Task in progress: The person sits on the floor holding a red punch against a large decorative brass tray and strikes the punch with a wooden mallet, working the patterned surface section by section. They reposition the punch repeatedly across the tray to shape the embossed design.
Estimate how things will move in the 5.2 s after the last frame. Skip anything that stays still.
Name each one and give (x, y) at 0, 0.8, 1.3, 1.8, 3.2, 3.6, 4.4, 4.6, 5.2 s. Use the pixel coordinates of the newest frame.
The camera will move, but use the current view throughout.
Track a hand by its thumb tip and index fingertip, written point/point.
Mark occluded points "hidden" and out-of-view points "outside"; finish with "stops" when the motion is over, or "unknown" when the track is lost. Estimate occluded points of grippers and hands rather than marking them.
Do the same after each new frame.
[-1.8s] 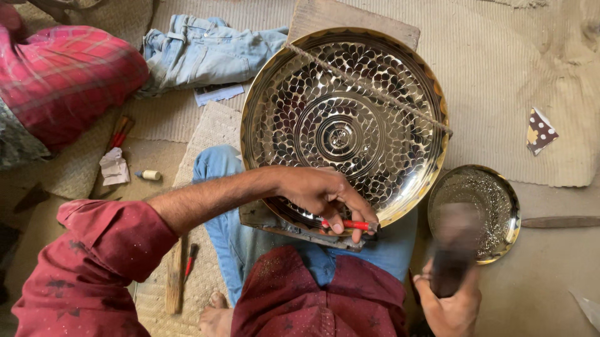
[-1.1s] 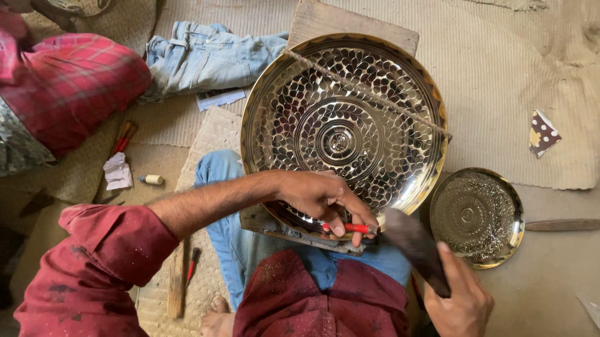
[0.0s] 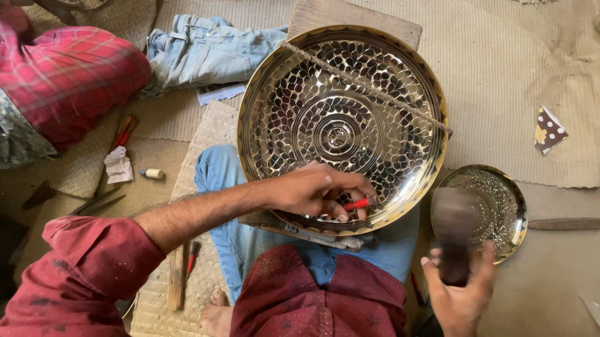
red metal punch: (356, 204) (358, 203) (360, 204) (362, 203) (364, 198) (366, 197) (369, 195) stops
dark wooden mallet: (455, 236) (443, 224) (425, 220) (460, 211) (447, 221) (451, 212) (470, 201) stops
left hand: (345, 214)/(374, 195) (352, 218)/(374, 192) (352, 218)/(380, 194) (355, 215)/(384, 195) (356, 213)/(378, 190) (356, 211)/(387, 186) (361, 211)/(389, 185) (363, 209)/(393, 185) (364, 206)/(395, 182)
right hand: (428, 257)/(487, 236) (427, 254)/(450, 214) (430, 258)/(455, 214) (427, 255)/(461, 204) (417, 246)/(436, 230) (418, 251)/(456, 209) (425, 245)/(466, 198) (428, 242)/(466, 198) (431, 239)/(465, 189)

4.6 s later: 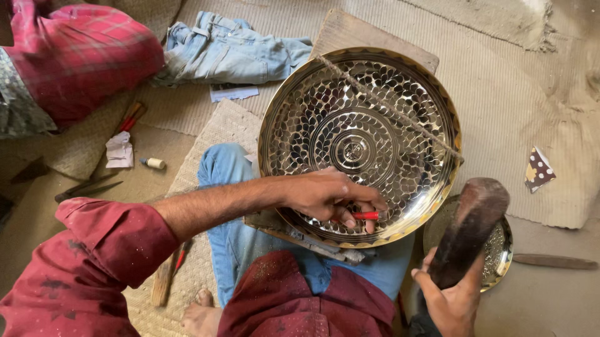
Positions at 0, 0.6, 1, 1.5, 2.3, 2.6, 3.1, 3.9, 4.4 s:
red metal punch: (366, 216) (367, 214) (367, 207) (367, 206) (368, 207) (369, 207) (370, 207) (373, 184) (371, 207)
dark wooden mallet: (466, 234) (464, 231) (410, 226) (510, 266) (428, 222) (426, 226) (437, 223) (458, 237) (508, 304)
left hand: (358, 230)/(389, 209) (359, 227)/(392, 208) (360, 216)/(383, 199) (359, 219)/(387, 200) (360, 218)/(388, 195) (360, 219)/(387, 199) (360, 218)/(391, 198) (370, 201)/(391, 177) (364, 215)/(392, 201)
right hand: (417, 269)/(459, 230) (420, 267)/(459, 222) (422, 262)/(436, 225) (446, 252)/(528, 249) (422, 256)/(445, 216) (428, 253)/(450, 216) (426, 255)/(461, 212) (418, 254)/(458, 231) (448, 285)/(512, 296)

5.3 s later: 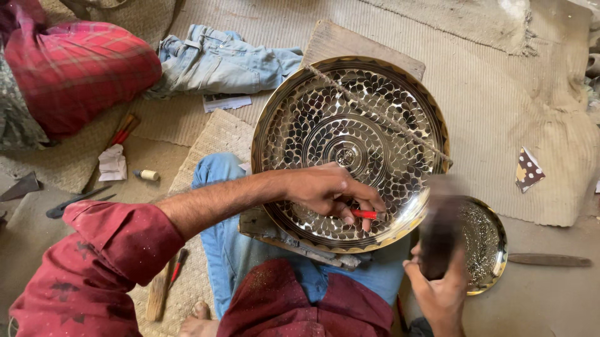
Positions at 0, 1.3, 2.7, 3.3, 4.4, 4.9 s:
red metal punch: (364, 214) (368, 210) (369, 225) (367, 225) (372, 218) (371, 229)
dark wooden mallet: (441, 229) (474, 241) (416, 244) (409, 244) (436, 252) (439, 256)
left hand: (356, 226)/(384, 207) (357, 219)/(389, 203) (357, 234)/(391, 224) (356, 233)/(388, 224) (361, 227)/(395, 219) (358, 235)/(391, 232)
right hand: (408, 258)/(443, 221) (420, 261)/(463, 236) (418, 272)/(444, 250) (425, 272)/(435, 247) (415, 270)/(466, 254) (414, 269)/(440, 253)

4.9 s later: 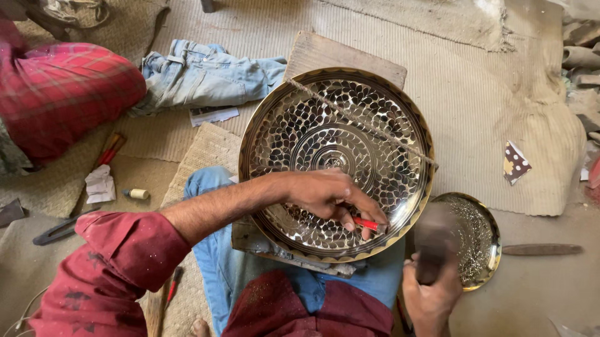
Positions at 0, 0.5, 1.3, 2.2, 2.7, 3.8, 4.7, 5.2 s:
red metal punch: (367, 224) (366, 223) (364, 223) (364, 169) (357, 217) (356, 226) (358, 227) (359, 222)
dark wooden mallet: (434, 245) (410, 238) (406, 240) (436, 279) (459, 274) (400, 243) (433, 252) (479, 266)
left hand: (354, 232)/(385, 226) (355, 231)/(390, 225) (355, 230)/(385, 223) (360, 186)/(380, 156) (350, 226)/(381, 211) (345, 234)/(377, 226) (346, 234)/(376, 228) (350, 229)/(382, 219)
right hand: (411, 261)/(434, 242) (417, 266)/(435, 242) (425, 269)/(433, 240) (389, 268)/(428, 256) (403, 281)/(441, 273) (409, 275)/(425, 248) (412, 277)/(443, 241) (417, 276)/(470, 258)

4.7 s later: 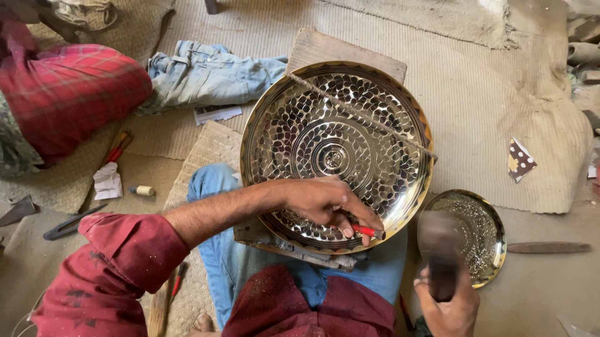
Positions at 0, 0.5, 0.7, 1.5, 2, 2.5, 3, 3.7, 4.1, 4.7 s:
red metal punch: (364, 230) (364, 225) (364, 222) (362, 222) (364, 224) (367, 222) (368, 223) (367, 228) (352, 231) (351, 238)
dark wooden mallet: (441, 255) (488, 269) (418, 245) (484, 267) (440, 244) (462, 239) (416, 240) (449, 247) (428, 279) (417, 272)
left hand: (351, 237)/(382, 231) (355, 232)/(388, 222) (354, 231)/(388, 216) (354, 229)/(384, 213) (356, 232)/(385, 216) (358, 231)/(388, 214) (358, 232)/(389, 214) (352, 230)/(387, 220) (341, 241)/(370, 226) (339, 245)/(377, 234)
right hand: (420, 280)/(451, 244) (424, 279)/(479, 261) (413, 278)/(442, 249) (420, 275)/(475, 261) (413, 273)/(437, 242) (419, 270)/(451, 243) (431, 267)/(444, 239) (417, 276)/(444, 241) (381, 278)/(400, 270) (411, 294)/(424, 282)

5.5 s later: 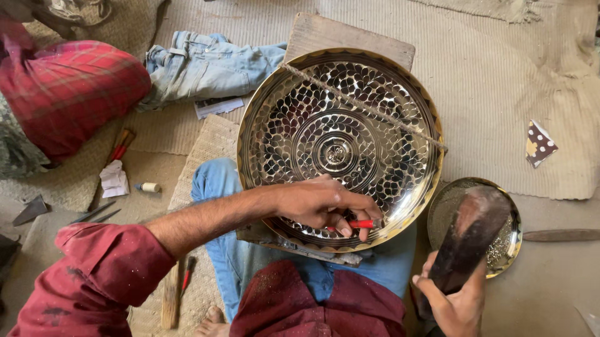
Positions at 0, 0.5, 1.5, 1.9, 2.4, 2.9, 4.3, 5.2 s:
red metal punch: (359, 225) (362, 226) (364, 217) (363, 210) (364, 210) (363, 213) (354, 202) (351, 201)
dark wooden mallet: (466, 243) (414, 244) (524, 252) (417, 228) (449, 218) (417, 227) (447, 195) (415, 204)
left hand: (347, 230)/(382, 216) (353, 233)/(386, 220) (357, 231)/(382, 207) (361, 226)/(376, 198) (360, 227)/(375, 199) (359, 226)/(379, 201) (352, 216)/(363, 187) (350, 211)/(357, 188)
right hand: (418, 274)/(454, 241) (430, 273)/(441, 241) (456, 265)/(531, 240) (440, 263)/(448, 221) (435, 263)/(463, 205) (448, 264)/(446, 214) (452, 231)/(477, 185) (460, 239)/(430, 186)

